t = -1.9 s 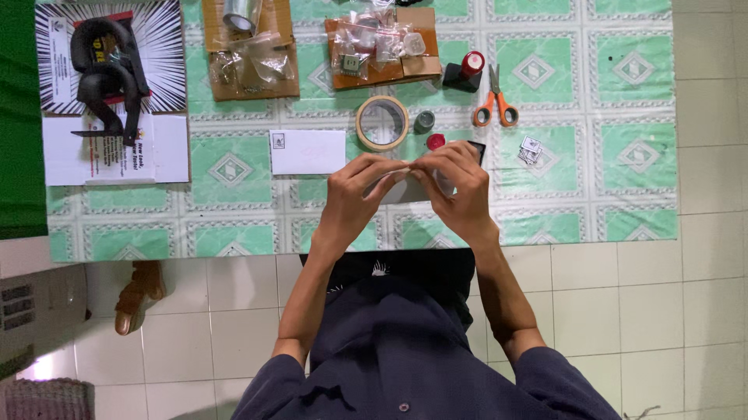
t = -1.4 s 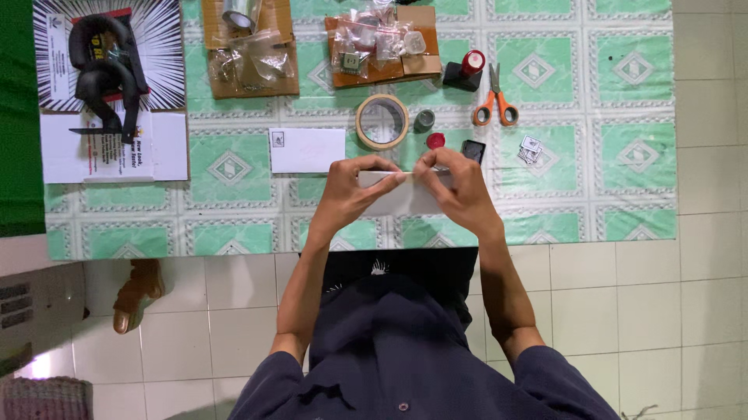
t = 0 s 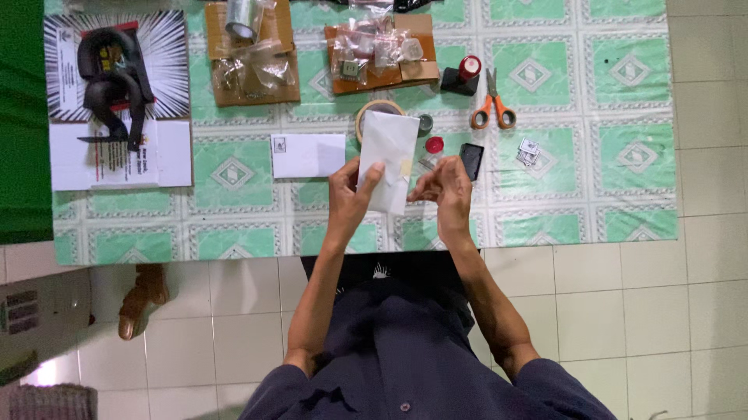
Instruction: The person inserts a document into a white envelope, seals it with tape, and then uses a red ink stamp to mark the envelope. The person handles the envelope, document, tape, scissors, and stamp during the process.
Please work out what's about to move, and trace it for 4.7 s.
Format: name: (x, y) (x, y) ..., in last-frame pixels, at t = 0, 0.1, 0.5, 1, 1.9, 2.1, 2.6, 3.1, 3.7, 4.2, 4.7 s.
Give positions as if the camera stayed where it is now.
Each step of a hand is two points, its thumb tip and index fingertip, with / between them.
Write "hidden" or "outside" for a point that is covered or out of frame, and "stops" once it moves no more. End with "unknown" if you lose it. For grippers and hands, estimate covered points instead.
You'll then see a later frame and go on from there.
white envelope with taped flap: (387, 162) (391, 164) (403, 149) (397, 155) (398, 188) (396, 189) (393, 189) (390, 196) (396, 191) (393, 212) (386, 186)
left hand: (382, 166)/(383, 162) (384, 168)/(386, 166) (370, 166)/(377, 156) (377, 168)/(384, 169) (359, 166)/(369, 179) (359, 166)/(372, 174) (367, 167)/(377, 171) (382, 177)/(382, 178) (359, 162)/(377, 168) (373, 169)/(388, 176) (336, 170)/(362, 153)
right hand: (450, 164)/(436, 170) (440, 165)/(431, 161) (421, 170)/(424, 152) (413, 172)/(409, 178) (451, 164)/(443, 179) (450, 165)/(443, 185) (443, 167)/(439, 191) (411, 179)/(411, 183) (435, 166)/(414, 170) (398, 185)/(388, 173) (411, 169)/(410, 167)

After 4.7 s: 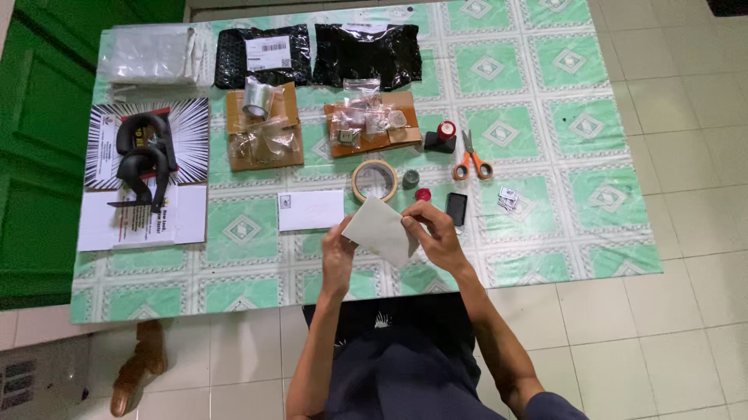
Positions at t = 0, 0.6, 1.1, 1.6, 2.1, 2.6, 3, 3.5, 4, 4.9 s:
white envelope with taped flap: (381, 231) (384, 246) (377, 242) (384, 238) (380, 231) (387, 229) (395, 227) stops
small black-and-white paper stamp: hidden hidden hidden hidden hidden hidden hidden hidden (483, 213) (405, 217)
left hand: (340, 226)/(362, 211) (373, 233)/(373, 233) (362, 220)/(367, 226) (355, 219)/(350, 240) (367, 232)/(351, 216) (390, 245)/(371, 219) (403, 244)/(398, 219) (440, 245)/(444, 226) (446, 240)/(446, 231) (397, 216)/(403, 202)
right hand: (405, 223)/(404, 221) (395, 231)/(397, 229) (399, 225)/(403, 223) (422, 215)/(422, 216) (417, 216)/(420, 211) (428, 211)/(430, 203) (485, 202)/(493, 196) (481, 220)/(487, 211) (485, 220)/(489, 210) (412, 225)/(415, 220)

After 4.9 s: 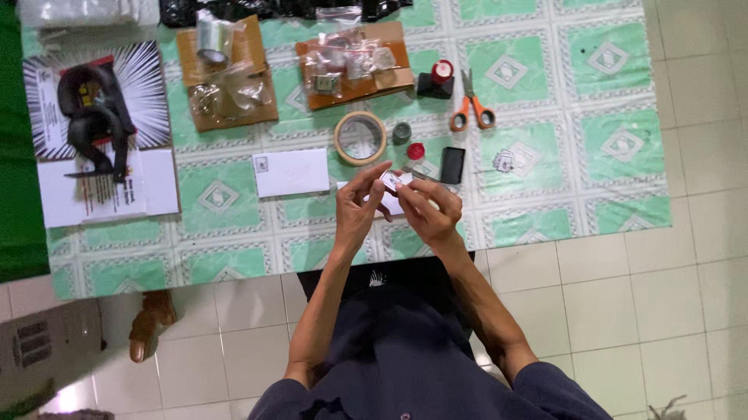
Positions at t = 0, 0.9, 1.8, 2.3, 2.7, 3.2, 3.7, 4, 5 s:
small black-and-white paper stamp: (392, 182) (385, 191) (394, 202) (394, 191) (402, 194) (406, 192) (404, 185) (401, 182) (398, 180)
left hand: (383, 181)/(389, 163) (369, 180)/(377, 190) (376, 188)/(382, 198) (379, 178)/(378, 194) (383, 180)/(381, 198) (386, 179)/(390, 190) (390, 178)/(389, 176) (388, 179)/(387, 177) (395, 189)/(394, 188)
right hand: (399, 190)/(402, 186) (401, 197)/(403, 205) (425, 173)/(427, 166) (410, 146)/(415, 135) (411, 146)/(414, 137) (412, 148)/(416, 135) (409, 184)/(410, 166) (410, 179)/(412, 177) (408, 181)/(412, 183)

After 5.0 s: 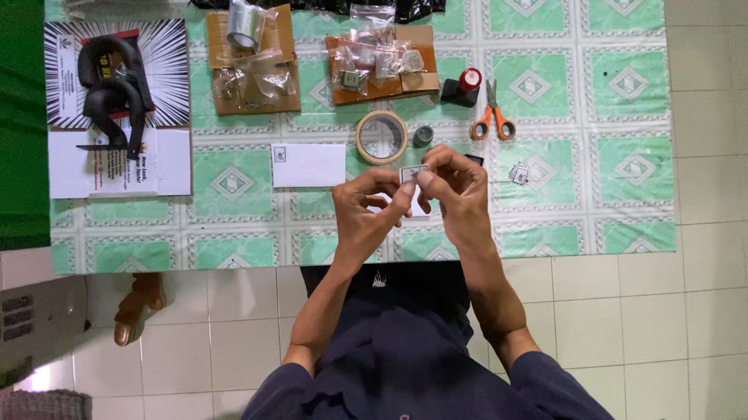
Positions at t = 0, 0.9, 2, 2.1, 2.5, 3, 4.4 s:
left hand: (410, 184)/(409, 183) (399, 175)/(398, 173) (400, 173)/(400, 171) (404, 175)/(402, 175) (409, 184)/(389, 137) (412, 188)/(398, 141) (392, 176)/(369, 134)
right hand: (423, 177)/(427, 180) (425, 155)/(427, 135) (411, 183)/(419, 175) (415, 179)/(423, 172) (412, 192)/(420, 183) (421, 187)/(425, 177) (422, 145)/(427, 135)

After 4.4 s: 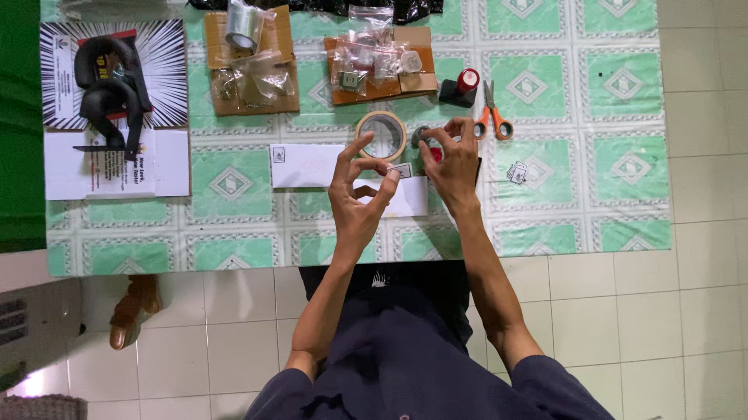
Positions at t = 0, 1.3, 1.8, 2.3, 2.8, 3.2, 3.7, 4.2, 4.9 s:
left hand: (393, 176)/(370, 134) (405, 178)/(384, 135) (402, 178)/(379, 136) (401, 178)/(376, 137) (409, 180)/(387, 135) (401, 174)/(375, 135) stops
right hand: (422, 146)/(427, 136) (414, 179)/(418, 170) (417, 175)/(426, 169) (413, 180)/(421, 175) (416, 186)/(426, 179) (411, 186)/(415, 177) (412, 182)/(419, 176) (414, 185)/(419, 171) (418, 178)/(426, 167)

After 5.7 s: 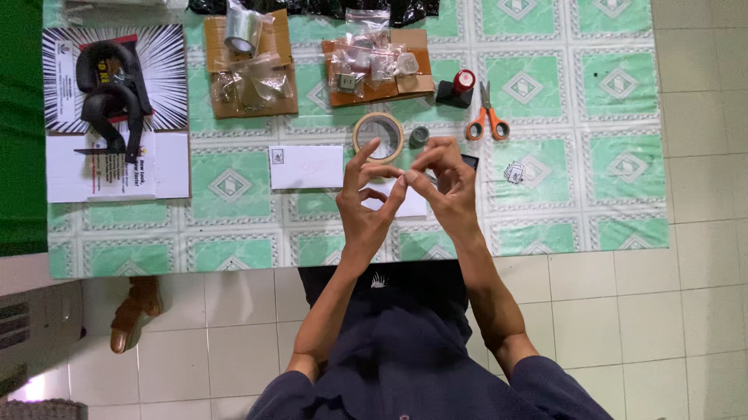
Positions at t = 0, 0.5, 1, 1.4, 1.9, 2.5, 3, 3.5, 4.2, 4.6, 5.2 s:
small black-and-white paper stamp: (404, 174) (404, 172) (411, 175) (398, 173) (388, 170) (384, 168) (391, 173) (404, 182) (395, 178) (361, 195) (361, 195)
left hand: (406, 179)/(376, 141) (397, 177)/(365, 138) (395, 172)/(364, 130) (401, 179)/(363, 129) (391, 175)/(349, 130) (390, 175)/(342, 132) (396, 180)/(351, 133) (404, 194)/(368, 133) (388, 189)/(353, 143) (361, 200)/(326, 166) (359, 211)/(327, 183)
right hand: (411, 176)/(420, 165) (413, 180)/(418, 174) (420, 182)/(424, 182) (422, 179)/(434, 158) (409, 185)/(413, 159) (413, 196)/(403, 170) (414, 191)/(411, 173) (409, 181)/(421, 153) (402, 175)/(413, 154) (409, 177)/(419, 161) (394, 199)/(407, 184)

